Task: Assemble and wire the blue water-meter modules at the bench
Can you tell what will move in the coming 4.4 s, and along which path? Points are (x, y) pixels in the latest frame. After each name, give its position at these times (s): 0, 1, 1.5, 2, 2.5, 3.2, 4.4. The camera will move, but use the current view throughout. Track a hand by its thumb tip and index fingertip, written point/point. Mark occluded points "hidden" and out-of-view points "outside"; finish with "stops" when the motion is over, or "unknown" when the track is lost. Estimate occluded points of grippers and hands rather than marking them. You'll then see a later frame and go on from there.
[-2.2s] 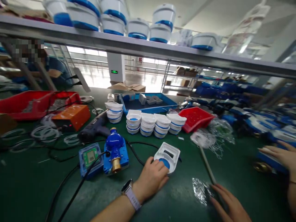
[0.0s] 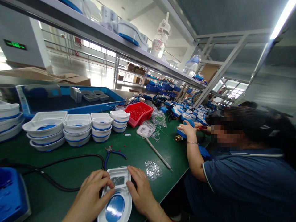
white meter cover with blue lid: (117, 196) (116, 202) (117, 203) (117, 198) (118, 194) (121, 192) (125, 204)
left hand: (114, 188)/(112, 190) (111, 191)/(111, 192) (111, 191)/(112, 193) (112, 189)/(119, 174) (113, 190)/(118, 172) (113, 187)/(119, 172) (126, 185)/(130, 170)
right hand: (128, 182)/(126, 168) (130, 178)/(127, 169) (131, 177)/(126, 172) (129, 175)/(127, 175) (130, 178)/(126, 172) (129, 175)/(128, 176) (135, 174)/(129, 174)

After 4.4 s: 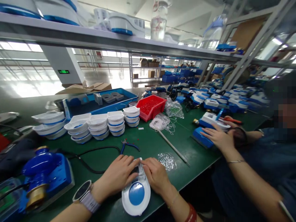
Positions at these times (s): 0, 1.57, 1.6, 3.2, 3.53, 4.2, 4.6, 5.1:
white meter cover with blue lid: (136, 190) (140, 188) (140, 189) hidden hidden (118, 187) stops
left hand: (137, 173)/(141, 161) (140, 177)/(143, 161) (140, 177)/(143, 161) outside unknown

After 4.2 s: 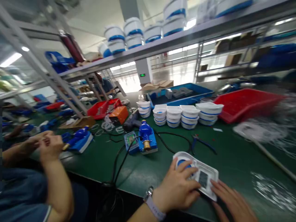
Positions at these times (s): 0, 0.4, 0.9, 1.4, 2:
left hand: (200, 195)/(200, 188) (202, 191)/(202, 190) (203, 194)/(206, 193) (191, 185)/(196, 167) (189, 177)/(194, 162)
right hand: (213, 204)/(207, 188) (221, 206)/(211, 196) (220, 207)/(210, 196) (222, 207)/(209, 195) (218, 203)/(199, 190)

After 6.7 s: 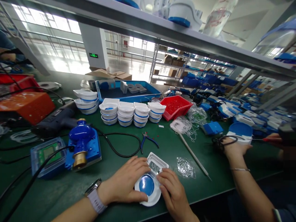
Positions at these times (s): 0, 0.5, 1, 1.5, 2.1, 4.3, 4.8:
white meter cover with blue lid: (151, 179) (151, 178) (151, 178) (150, 179) (150, 179) (155, 168) (167, 165)
left hand: (151, 204)/(152, 173) (148, 200)/(154, 172) (148, 202)/(151, 173) (147, 205)/(151, 172) (145, 204)/(149, 171) unknown
right hand: (162, 184)/(156, 180) (160, 185)/(153, 174) (154, 183)/(151, 173) (155, 184)/(149, 173) (159, 193)/(155, 176) (242, 132)/(230, 129) (181, 164)/(183, 152)

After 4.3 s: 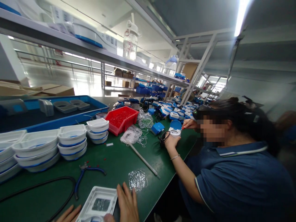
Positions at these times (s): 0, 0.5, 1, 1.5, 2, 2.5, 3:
white meter cover with blue lid: (98, 208) (101, 201) (95, 212) (97, 214) (98, 214) (94, 217) (95, 213)
right hand: (166, 129)/(161, 128) (117, 188)/(123, 170) (107, 207)/(113, 180) (106, 203)/(114, 179) (106, 202)/(114, 179) (108, 202)/(113, 179) (105, 208)/(108, 180)

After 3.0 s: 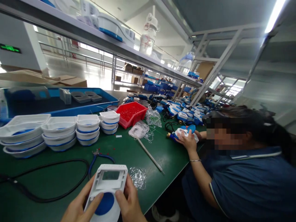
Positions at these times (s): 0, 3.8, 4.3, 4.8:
white meter cover with blue lid: (107, 194) (74, 106) outside (28, 115)
right hand: (118, 190)/(119, 168) (58, 115)/(53, 113) outside outside

